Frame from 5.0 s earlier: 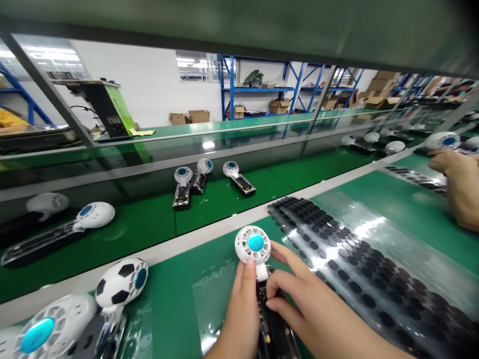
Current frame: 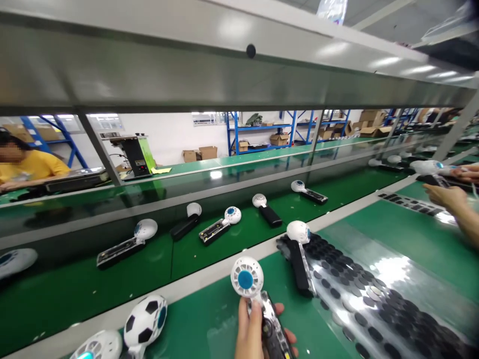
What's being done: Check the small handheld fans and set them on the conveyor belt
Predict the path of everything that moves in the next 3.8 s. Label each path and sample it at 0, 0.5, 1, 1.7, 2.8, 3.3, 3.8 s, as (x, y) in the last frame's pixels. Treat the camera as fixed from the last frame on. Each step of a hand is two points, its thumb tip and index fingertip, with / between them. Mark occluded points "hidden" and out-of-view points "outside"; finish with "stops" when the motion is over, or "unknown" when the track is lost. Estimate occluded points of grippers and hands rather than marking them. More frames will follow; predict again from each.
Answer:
white handheld fan with black handle: (260, 309) (273, 319) (275, 317) (275, 315) hidden hidden (172, 235)
white handheld fan with black handle: (221, 225) (221, 225) (221, 225) (221, 225) (221, 225) (272, 209) (264, 243)

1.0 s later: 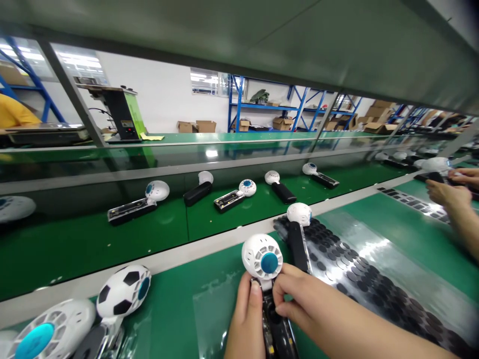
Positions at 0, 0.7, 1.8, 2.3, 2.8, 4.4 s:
white handheld fan with black handle: (269, 294) (268, 292) hidden hidden (159, 203) (199, 204)
white handheld fan with black handle: (235, 195) (235, 195) (235, 195) (272, 187) (269, 219) (258, 318)
right hand: (286, 307)/(283, 313) (281, 306)/(274, 313) (294, 245)/(286, 246) (259, 197)/(258, 192) (274, 230)/(250, 231) unknown

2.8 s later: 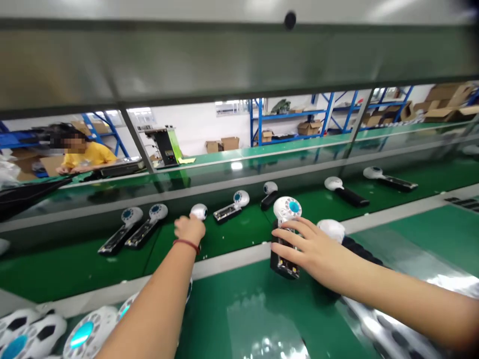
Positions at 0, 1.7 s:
white handheld fan with black handle: (196, 219) (227, 221)
white handheld fan with black handle: (286, 237) (278, 324)
left hand: (210, 213)/(205, 211) (262, 278)/(281, 290)

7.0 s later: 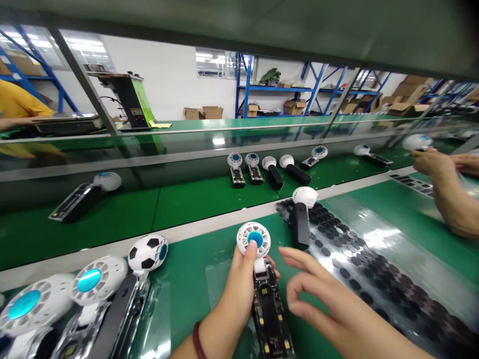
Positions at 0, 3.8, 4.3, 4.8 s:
white handheld fan with black handle: (263, 284) (214, 188) stops
white handheld fan with black handle: (237, 170) (260, 280) (254, 295) (252, 289)
left hand: (252, 241)/(261, 247) (239, 225)/(266, 248) (246, 242)/(257, 259) (245, 246)/(263, 265)

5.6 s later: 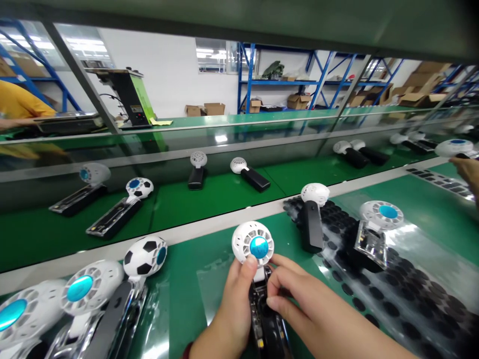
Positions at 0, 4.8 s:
white handheld fan with black handle: (260, 284) (372, 135)
white handheld fan with black handle: (197, 170) (121, 231)
left hand: (251, 253)/(260, 248) (116, 219)/(128, 189)

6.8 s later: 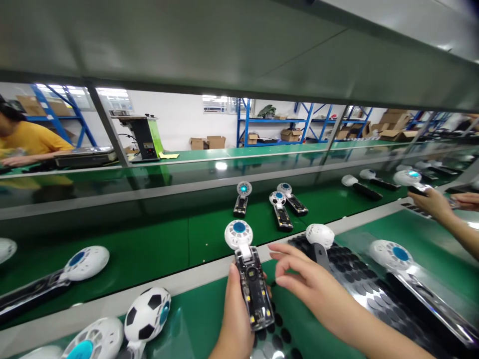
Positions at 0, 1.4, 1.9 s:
white handheld fan with black handle: (249, 274) (258, 270) (236, 231)
left hand: (232, 263)/(254, 268) (243, 267)/(251, 261) (234, 215)/(233, 218)
right hand: (279, 280)/(281, 290) (270, 292)/(268, 238) (320, 203)/(312, 204)

